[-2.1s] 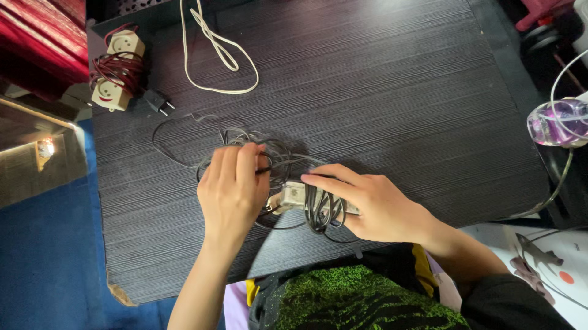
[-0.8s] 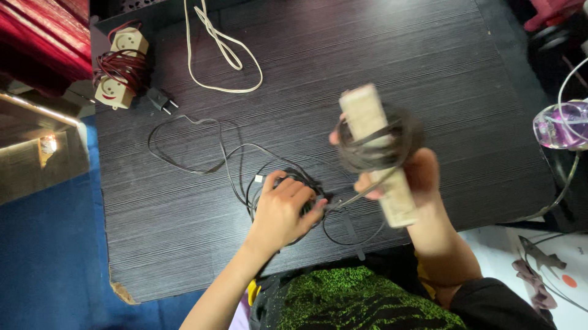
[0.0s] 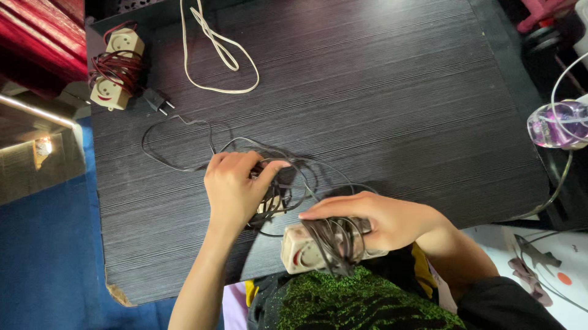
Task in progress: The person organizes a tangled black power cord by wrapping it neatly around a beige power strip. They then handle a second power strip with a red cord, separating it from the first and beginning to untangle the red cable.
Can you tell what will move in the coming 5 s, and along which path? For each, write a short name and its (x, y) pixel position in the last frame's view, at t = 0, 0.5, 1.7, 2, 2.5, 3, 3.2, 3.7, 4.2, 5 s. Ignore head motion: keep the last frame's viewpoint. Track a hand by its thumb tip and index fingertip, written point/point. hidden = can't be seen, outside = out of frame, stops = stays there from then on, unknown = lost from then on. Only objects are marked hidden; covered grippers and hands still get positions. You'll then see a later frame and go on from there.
beige power strip with black windings: (326, 244) (321, 220) (323, 195) (331, 170) (343, 161) (368, 168) (366, 167) (354, 172) (338, 223) (321, 207)
black power cord: (274, 188) (273, 192) (277, 193) (301, 192) (323, 193) (325, 191) (325, 193) (313, 192) (307, 187) (292, 183)
left hand: (285, 163)/(258, 172) (282, 158)/(256, 175) (289, 169)/(275, 172) (298, 184)/(294, 175) (328, 201)/(323, 197) (323, 195)/(320, 191) (325, 193)/(316, 186) (315, 190)/(312, 183) (316, 197)/(305, 185) (308, 180)/(281, 184)
right hand: (345, 251)/(304, 215) (333, 232)/(306, 195) (329, 208)/(317, 171) (331, 188)/(333, 151) (345, 170)/(359, 130) (381, 176)/(374, 135) (387, 165)/(362, 149) (368, 182)/(365, 144) (349, 220)/(322, 192) (342, 217)/(319, 174)

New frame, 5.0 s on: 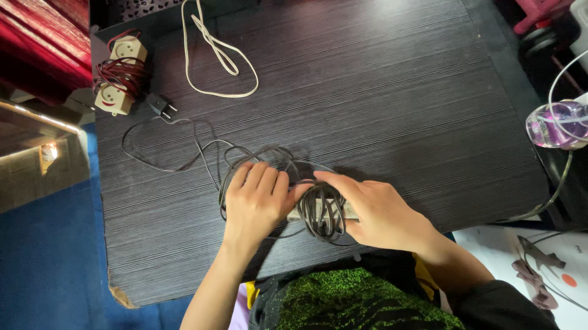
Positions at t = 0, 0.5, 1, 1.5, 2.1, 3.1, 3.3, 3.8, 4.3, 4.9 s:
beige power strip with black windings: (321, 208) (336, 173) (357, 147) (341, 172) (359, 195) (335, 238) (323, 218) (329, 166) (354, 163) (338, 205)
black power cord: (292, 185) (293, 179) (315, 183) (324, 183) (295, 181) (301, 198) (298, 195) (311, 188) (325, 188) (294, 184)
left hand: (308, 181)/(282, 186) (285, 176)/(286, 159) (315, 201)/(305, 198) (320, 197)/(308, 192) (293, 181)/(287, 158) (301, 186)/(299, 166) (301, 180)/(285, 171) (306, 188)/(290, 201) (327, 204)/(318, 198) (283, 161)/(285, 151)
right hand: (341, 218)/(319, 176) (361, 188)/(338, 153) (363, 159)/(373, 125) (356, 174)/(347, 138) (375, 189)/(347, 180) (351, 240)/(321, 211) (346, 221)/(315, 200) (340, 177)/(336, 145) (368, 163)/(357, 146) (356, 204)/(325, 187)

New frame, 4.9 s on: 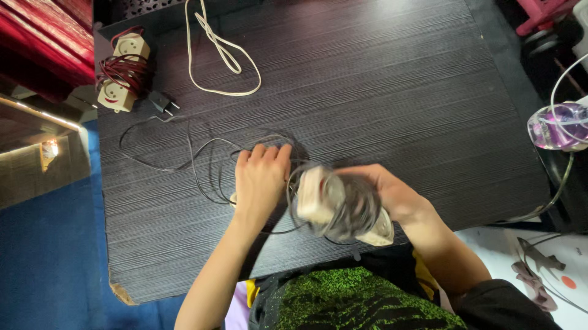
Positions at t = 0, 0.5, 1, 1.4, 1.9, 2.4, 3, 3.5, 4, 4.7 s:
beige power strip with black windings: (340, 204) (311, 218) (321, 183) (327, 170) (332, 163) (330, 167) (324, 176) (329, 169) (329, 168) (338, 161)
black power cord: (296, 183) (302, 210) (301, 185) (306, 186) (300, 192) (280, 179) (279, 183) (298, 188) (299, 187) (304, 198)
left hand: (285, 161)/(286, 151) (294, 171)/(299, 150) (286, 175)/(284, 166) (295, 193)/(290, 186) (299, 185)/(289, 186) (257, 156)/(250, 180) (258, 174)/(262, 144) (287, 184)/(289, 162) (296, 192)/(291, 180) (297, 193)/(303, 172)
right hand: (358, 203)/(327, 186) (341, 224)/(310, 182) (346, 197)/(316, 164) (355, 183)/(330, 152) (353, 174)/(339, 147) (346, 177)/(333, 154) (352, 184)/(331, 164) (349, 177)/(338, 157) (348, 177)/(339, 156) (341, 169)/(349, 142)

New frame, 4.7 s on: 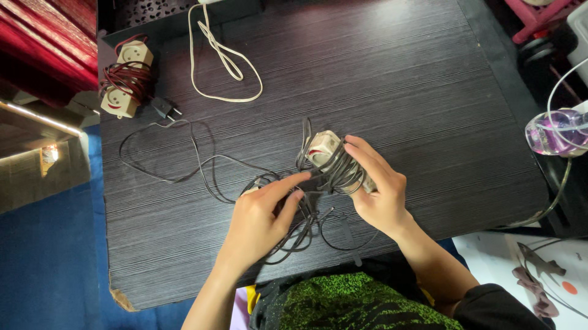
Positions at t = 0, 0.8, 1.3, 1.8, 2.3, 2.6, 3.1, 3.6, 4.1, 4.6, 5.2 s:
beige power strip with black windings: (339, 163) (358, 174) (333, 251) (323, 210) (334, 189) (351, 173) (349, 171) (337, 169) (343, 162) (349, 154) (351, 159)
black power cord: (305, 200) (322, 198) (296, 188) (247, 173) (218, 164) (213, 162) (226, 170) (239, 174) (297, 169) (329, 172) (342, 173)
left hand: (299, 195)/(305, 175) (315, 200)/(324, 199) (285, 167)/(287, 163) (204, 156)/(209, 149) (152, 147)/(160, 142) (144, 143)/(145, 150) (182, 144)/(172, 157) (207, 154)/(201, 158) (297, 175)/(292, 152) (322, 199)/(322, 179) (340, 220)/(321, 216)
right hand: (342, 172)/(349, 145) (361, 177)/(341, 162) (337, 251)/(305, 225) (335, 219)/(324, 164) (362, 200)/(335, 157) (376, 185)/(359, 146) (369, 184)/(357, 142) (353, 181)/(347, 141) (356, 172)/(359, 133) (359, 159)/(380, 119) (360, 168)/(367, 124)

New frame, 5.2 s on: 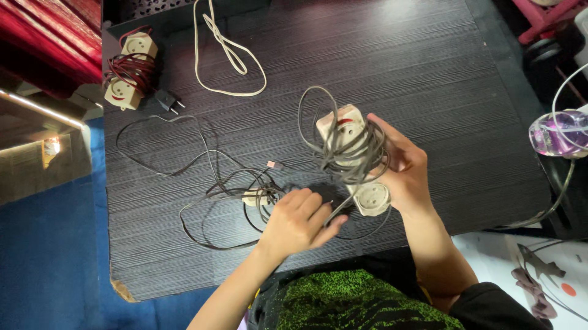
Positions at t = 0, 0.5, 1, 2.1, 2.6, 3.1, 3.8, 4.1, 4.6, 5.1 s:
beige power strip with black windings: (354, 156) (330, 219) (330, 179) (366, 141) (381, 134) (365, 157) (332, 220) (335, 195) (353, 152) (341, 182)
black power cord: (345, 170) (311, 206) (313, 179) (348, 160) (358, 167) (348, 170) (286, 174) (283, 179) (344, 175) (332, 192)
left hand: (342, 217)/(323, 213) (310, 169)/(292, 172) (306, 176)/(289, 185) (323, 185)/(320, 175) (324, 198)/(326, 189) (340, 200)/(333, 189) (271, 148)/(272, 146) (253, 154)/(257, 160) (323, 210)/(323, 205) (315, 210)/(320, 165)
right hand: (363, 165)/(371, 121) (346, 227)/(319, 194) (356, 183)/(326, 163) (369, 154)/(391, 123) (384, 149)/(420, 123) (378, 163)/(385, 120) (357, 215)/(322, 204) (362, 200)/(327, 177) (363, 163)/(372, 116) (355, 188)/(348, 150)

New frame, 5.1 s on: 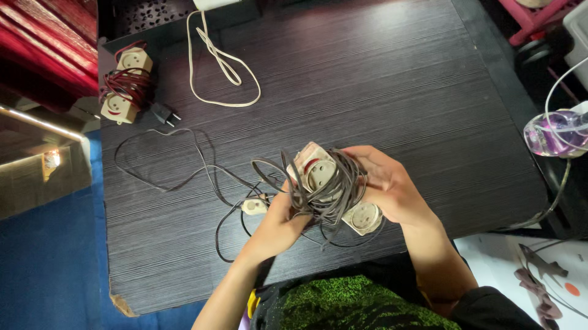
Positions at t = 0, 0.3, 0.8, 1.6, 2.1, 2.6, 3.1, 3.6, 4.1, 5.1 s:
beige power strip with black windings: (335, 187) (333, 181) (327, 172) (334, 209) (312, 230) (334, 170) (351, 175) (343, 208) (323, 232) (364, 156)
black power cord: (326, 197) (327, 191) (331, 188) (330, 217) (316, 228) (330, 176) (346, 171) (347, 208) (331, 228) (353, 154)
left hand: (311, 215)/(314, 171) (307, 209)/(310, 175) (303, 207)/(304, 172) (282, 170)/(285, 155) (284, 172)/(293, 146) (285, 198)/(276, 178) (321, 219)/(331, 218) (307, 228)/(317, 230) (290, 191)/(303, 189) (326, 207)/(323, 194)
right hand: (349, 192)/(341, 155) (351, 180)/(348, 154) (318, 212)/(346, 141) (369, 219)/(309, 185) (327, 266)/(295, 202) (327, 202)/(344, 137) (376, 176)/(345, 155) (380, 218)/(329, 180) (349, 270)/(307, 199) (385, 152)/(363, 141)

